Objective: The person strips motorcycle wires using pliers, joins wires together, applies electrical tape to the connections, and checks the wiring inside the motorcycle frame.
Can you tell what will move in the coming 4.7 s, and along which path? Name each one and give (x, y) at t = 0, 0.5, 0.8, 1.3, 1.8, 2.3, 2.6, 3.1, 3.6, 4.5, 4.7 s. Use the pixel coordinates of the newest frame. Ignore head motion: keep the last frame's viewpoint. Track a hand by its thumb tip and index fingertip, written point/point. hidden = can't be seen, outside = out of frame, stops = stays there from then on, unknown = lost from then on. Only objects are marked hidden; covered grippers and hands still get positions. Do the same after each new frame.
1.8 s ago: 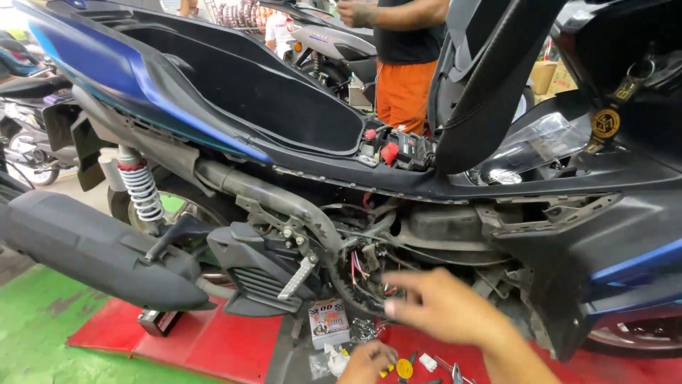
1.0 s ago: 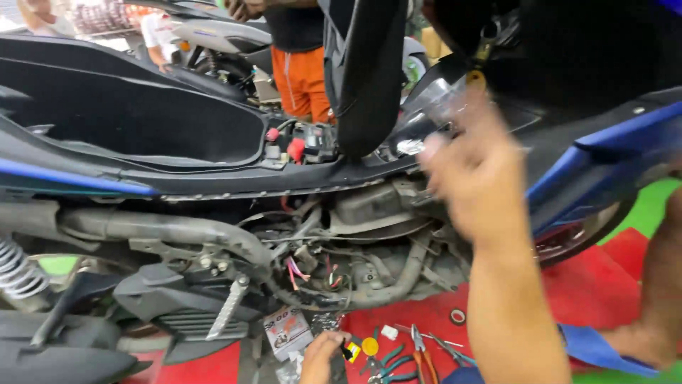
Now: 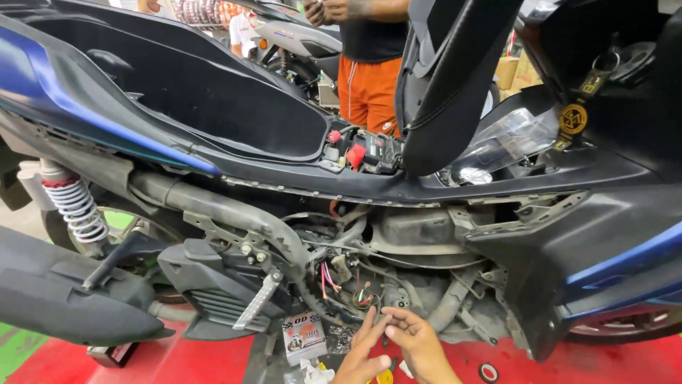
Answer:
wire bundle with copper ring terminal: (363, 292) (363, 292) (366, 297) (371, 306) (367, 306) (366, 314) (366, 311) (370, 312) (373, 316) (377, 313) (378, 312)
thin black wire: (382, 309) (385, 307) (386, 311) (387, 317) (387, 323) (385, 327) (393, 330) (393, 331) (384, 327) (384, 322) (384, 321)
left hand: (389, 357)/(388, 316) (399, 359)/(390, 313) (390, 359)/(343, 299) (357, 331)/(353, 309) (367, 329)/(357, 314) (364, 330)/(361, 319) (360, 321)/(360, 310) (370, 322)/(373, 315) (372, 330)/(376, 316) (374, 321)/(379, 314) (375, 320)/(379, 315)
right hand: (386, 330)/(384, 311) (392, 326)/(389, 303) (383, 299)/(371, 247) (391, 345)/(376, 311) (393, 351)/(382, 340) (405, 332)/(403, 321) (410, 330)/(408, 310) (391, 339)/(395, 308) (381, 331)/(391, 298) (380, 327)/(392, 309) (381, 326)/(392, 309)

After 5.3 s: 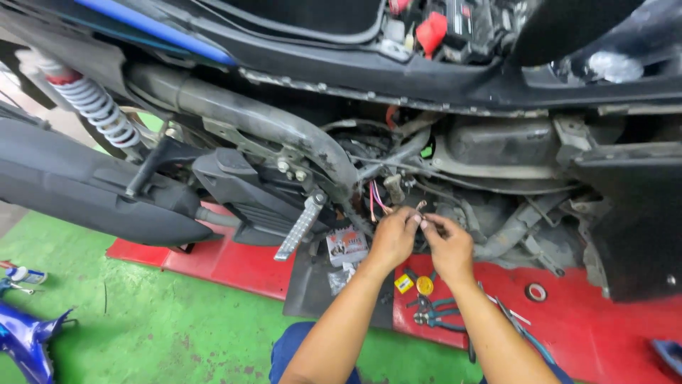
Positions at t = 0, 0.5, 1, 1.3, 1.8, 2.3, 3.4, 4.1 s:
wire bundle with copper ring terminal: (418, 210) (416, 209) (414, 212) (416, 212) (418, 215) (417, 220) (423, 224) (425, 223)
thin black wire: (424, 219) (422, 218) (419, 221) (421, 221) (422, 222) (421, 228) stops
left hand: (418, 216)/(420, 215) (414, 216)/(418, 214) (414, 221)/(413, 218) (416, 223)/(414, 217) (417, 226)/(419, 223) (416, 233)/(424, 226) (426, 234)/(425, 232) (419, 232)/(422, 231)
right hand: (422, 223)/(426, 216) (425, 222)/(424, 220) (422, 224)/(421, 220) (420, 225)/(422, 223) (424, 226)/(424, 221) (425, 236)/(423, 225) (429, 234)/(427, 229) (429, 233)/(428, 231)

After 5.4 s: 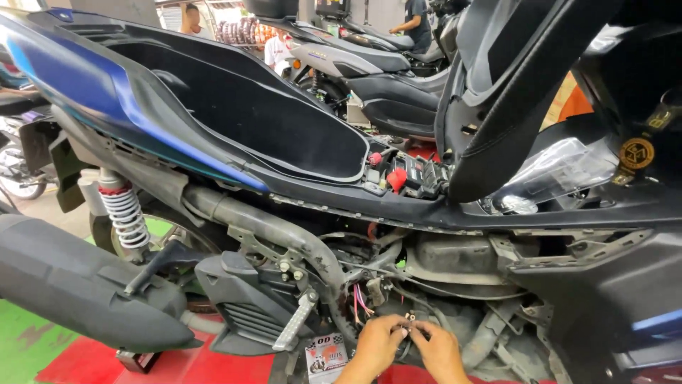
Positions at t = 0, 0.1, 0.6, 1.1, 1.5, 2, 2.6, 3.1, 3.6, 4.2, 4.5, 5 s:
wire bundle with copper ring terminal: (409, 319) (407, 319) (405, 316) (400, 312) (399, 311) (397, 314) stops
left hand: (401, 330)/(409, 323) (403, 330)/(408, 325) (399, 329)/(405, 316) (399, 326)/(402, 323) (397, 325)/(395, 324) (396, 330)/(396, 308) (398, 330)/(394, 325) (399, 330)/(393, 329) (396, 334)/(390, 327) (395, 339)/(390, 332) (396, 337)/(391, 331) (397, 338)/(392, 318)
right hand: (413, 329)/(406, 326) (411, 328)/(407, 324) (411, 327)/(409, 320) (411, 325)/(412, 314) (408, 325)/(408, 324) (407, 328)/(407, 326) (406, 329)/(404, 327) (407, 329)/(404, 329) (400, 250)/(400, 203) (391, 258)/(382, 212) (391, 218)/(406, 162) (377, 303)/(397, 322)

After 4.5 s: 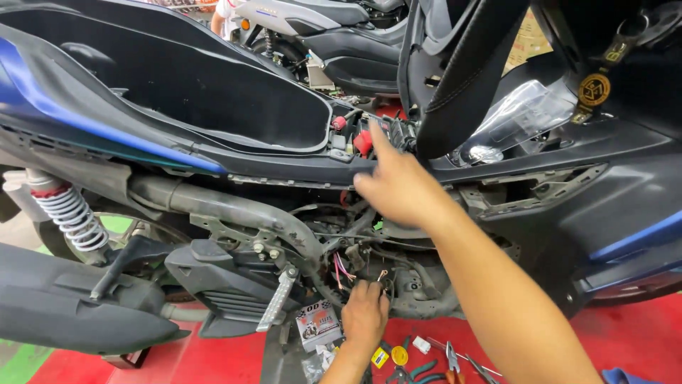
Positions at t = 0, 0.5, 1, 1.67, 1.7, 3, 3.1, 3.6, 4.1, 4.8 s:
wire bundle with copper ring terminal: (382, 277) (384, 276) (387, 274) (385, 289) (384, 290) (386, 286) stops
left hand: (383, 295)/(378, 290) (384, 296)/(377, 279) (391, 294)/(383, 291) (390, 305)/(384, 305) (390, 306)/(385, 306) (381, 299)/(386, 287) (383, 298)/(387, 288) stops
right hand: (364, 179)/(373, 116) (359, 269)/(382, 285) (395, 286)/(392, 292) (396, 298)/(394, 296) stops

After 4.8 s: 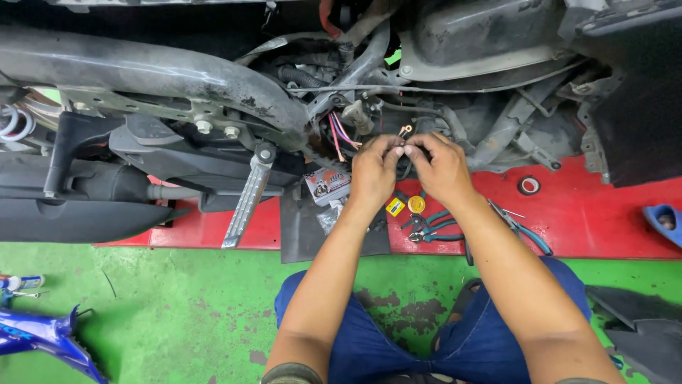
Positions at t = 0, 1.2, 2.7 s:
right hand: (409, 146)/(407, 143) (413, 145)/(415, 142) (411, 143)/(429, 137)

